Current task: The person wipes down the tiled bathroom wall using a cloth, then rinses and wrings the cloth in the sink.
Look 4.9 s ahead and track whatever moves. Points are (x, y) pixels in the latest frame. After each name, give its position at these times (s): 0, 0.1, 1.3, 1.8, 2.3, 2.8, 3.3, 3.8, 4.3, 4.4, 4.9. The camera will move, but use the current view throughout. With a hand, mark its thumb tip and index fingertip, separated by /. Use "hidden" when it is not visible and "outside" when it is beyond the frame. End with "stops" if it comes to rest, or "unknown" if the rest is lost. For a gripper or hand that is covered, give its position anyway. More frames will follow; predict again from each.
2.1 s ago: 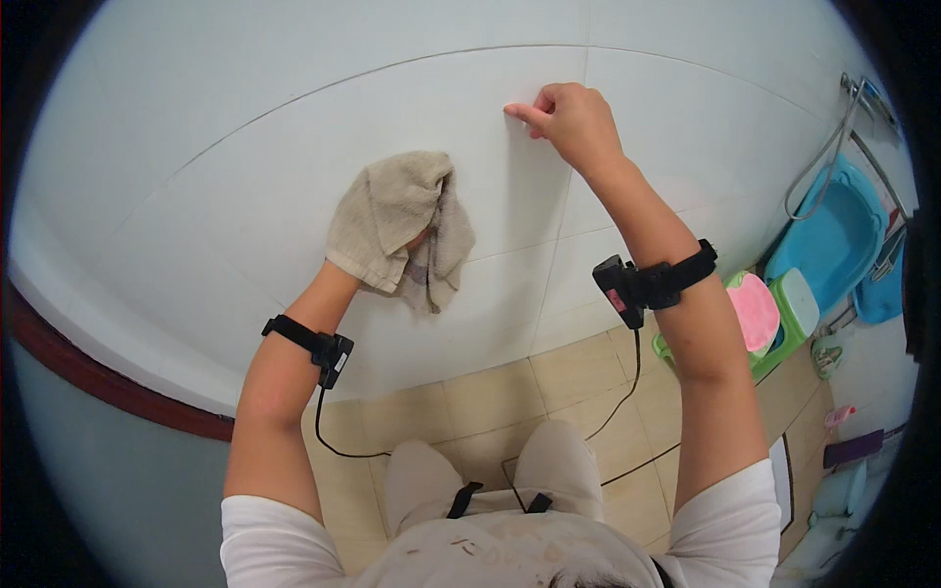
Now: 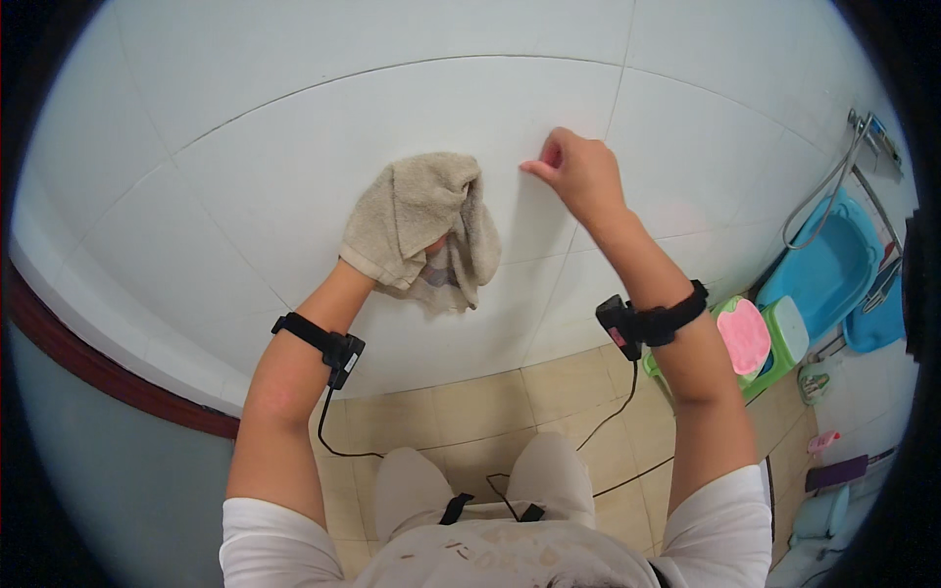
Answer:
beige cleaning cloth: (423, 225) (424, 224) (435, 121) (433, 195) (546, 63) (486, 175) (638, 102) (408, 42) (447, 14) (556, 9) outside
left hand: (457, 215)/(466, 172) (458, 210)/(470, 176) (484, 97)/(496, 47) (449, 210)/(451, 160) (563, 65)/(594, 2) (498, 167)/(511, 122) (658, 91)/(665, 55) (410, 42)/outside outside (601, 7)/outside outside
right hand: (530, 162)/(551, 162) (490, 179)/(519, 181) (489, 97)/(486, 36) (417, 226)/(402, 176) (567, 38)/outside (476, 194)/(488, 133) (651, 109)/(667, 64) (373, 53)/outside (456, 78)/outside (553, 74)/(598, 14) outside

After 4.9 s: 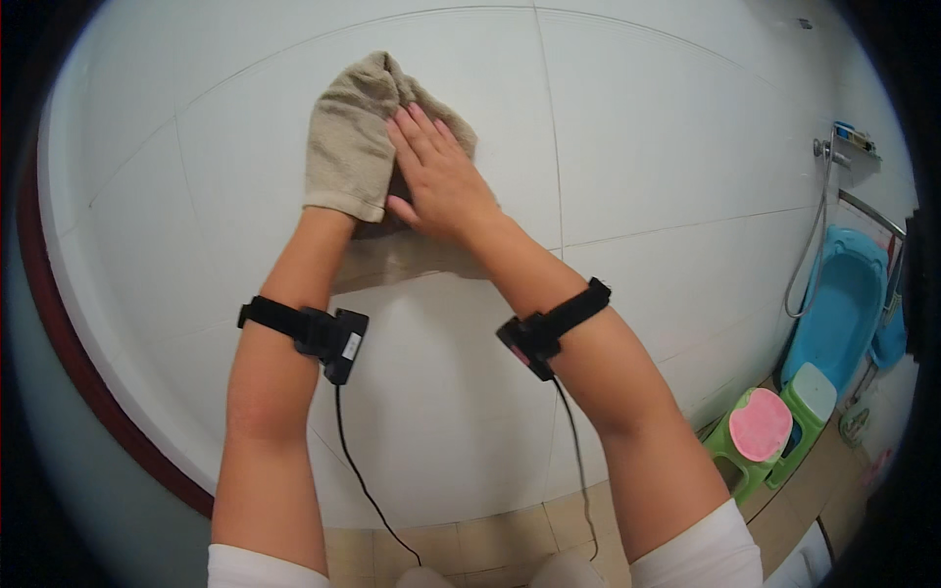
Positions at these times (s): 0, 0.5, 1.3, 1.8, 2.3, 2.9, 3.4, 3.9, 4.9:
beige cleaning cloth: (382, 154) (549, 185) (444, 210) (454, 109) (591, 228) (452, 262) (478, 426) (462, 427) (458, 465)
right hand: (389, 195)/(392, 122) (564, 221)/(572, 175) (467, 236)/(471, 189) (485, 109)/(488, 62) (601, 248)/(617, 209) (473, 254)/(470, 208) (501, 435)/(497, 412) (454, 371)/(457, 334) (504, 498)/(502, 477)

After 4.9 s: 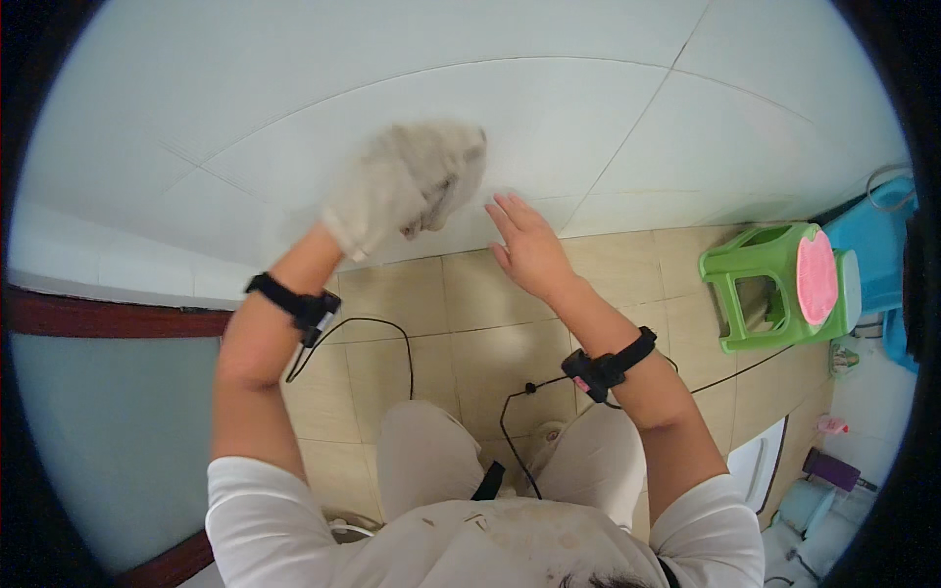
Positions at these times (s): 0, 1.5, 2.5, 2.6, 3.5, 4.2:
beige cleaning cloth: (409, 181) (390, 66) outside (588, 28) (446, 43) (498, 62)
left hand: (443, 173)/(470, 140) (413, 49)/outside outside (624, 68)/(671, 24) (441, 50)/outside (506, 81)/(515, 8)
right hand: (493, 242)/(491, 204) (439, 152)/(444, 121) (524, 89)/(551, 55) (537, 123)/(553, 93) (429, 87)/(443, 36) (488, 99)/(510, 47)

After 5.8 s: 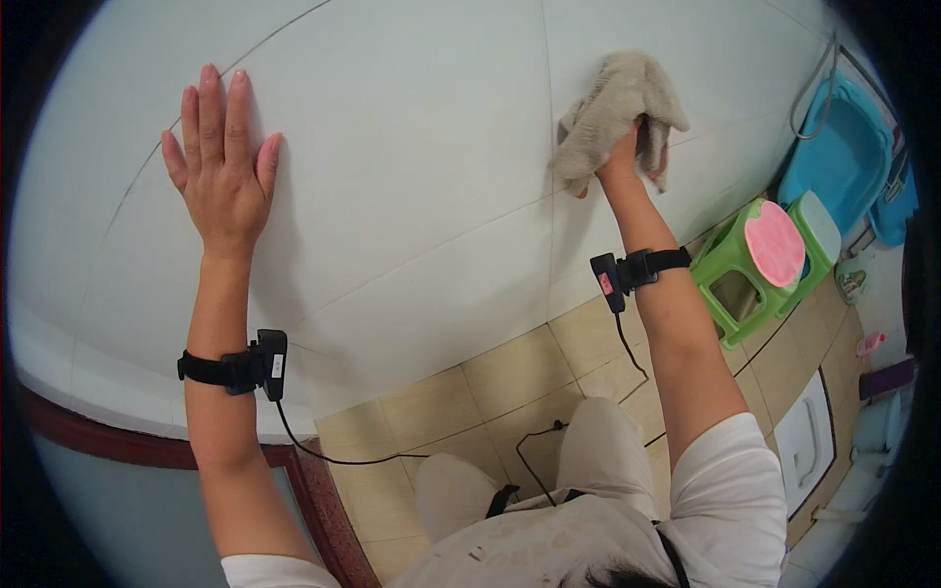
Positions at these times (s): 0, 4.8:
beige cleaning cloth: (617, 110) (462, 295)
right hand: (577, 121)/(602, 91) (451, 296)/(451, 290)

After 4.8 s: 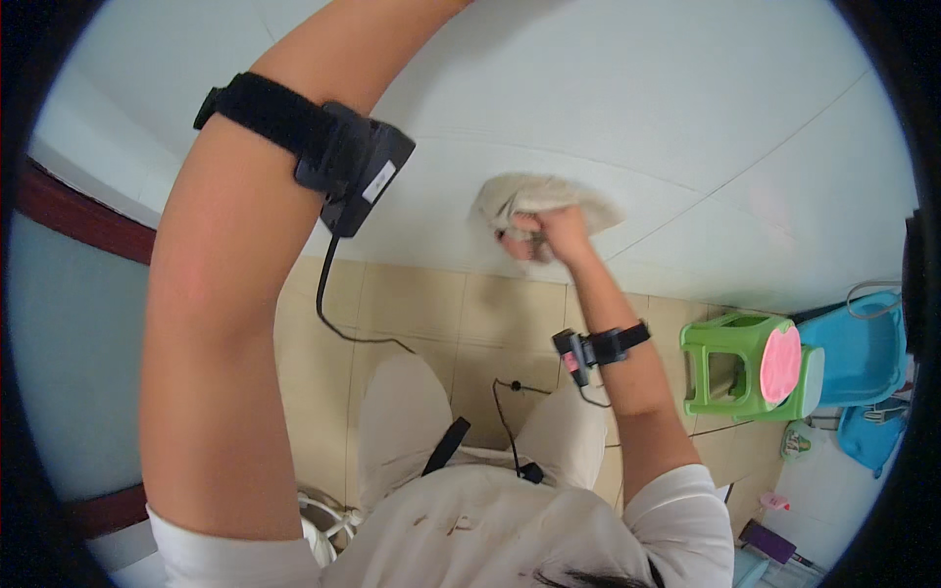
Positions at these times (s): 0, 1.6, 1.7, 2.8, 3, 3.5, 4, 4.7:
beige cleaning cloth: (537, 206) (497, 93) (481, 103) outside (395, 61) (130, 81) (368, 52) outside
right hand: (528, 201)/(526, 194) (485, 89)/(484, 92) (465, 90)/(463, 102) unknown

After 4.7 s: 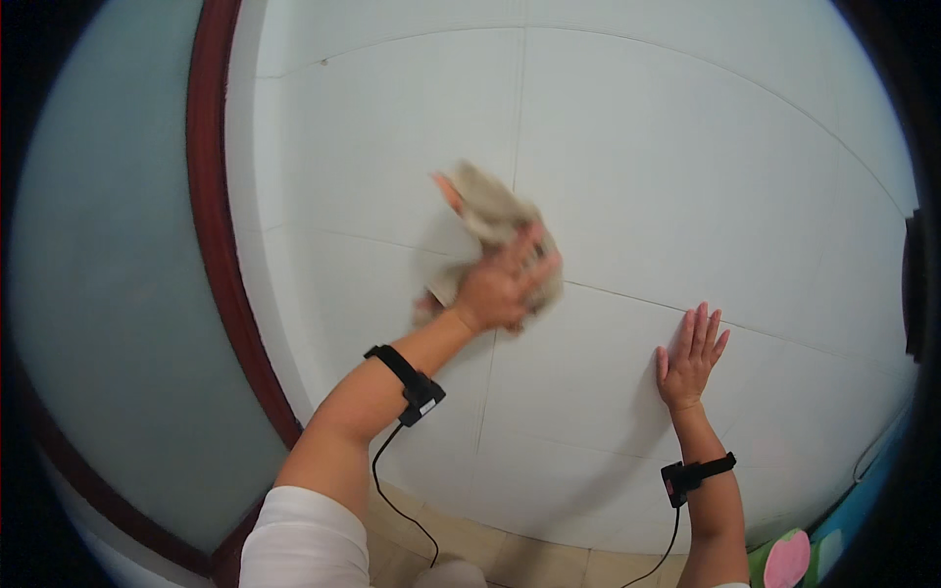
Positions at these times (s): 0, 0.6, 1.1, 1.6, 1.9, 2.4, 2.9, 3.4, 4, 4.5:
beige cleaning cloth: (497, 243) (407, 95) (649, 120) (320, 196) (455, 113) (697, 237) (668, 170) (724, 197) (654, 379) (537, 302)
left hand: (525, 297)/(557, 259) (457, 68)/(410, 41) (679, 144)/(677, 89) (341, 163)/(303, 154) (514, 95)/(468, 48) (697, 274)/(738, 238) (681, 202)/(692, 166) (750, 221)/(768, 185) (648, 405)/(670, 384) (564, 324)/(568, 284)
right hand: (662, 345)/(693, 310) (637, 348)/(664, 308) (637, 348)/(661, 309) (638, 348)/(663, 308) (640, 345)/(665, 304) (621, 408)/(629, 372) (624, 424)/(622, 412) (629, 422)/(633, 407) (636, 437)/(651, 428) (633, 439)/(655, 424)

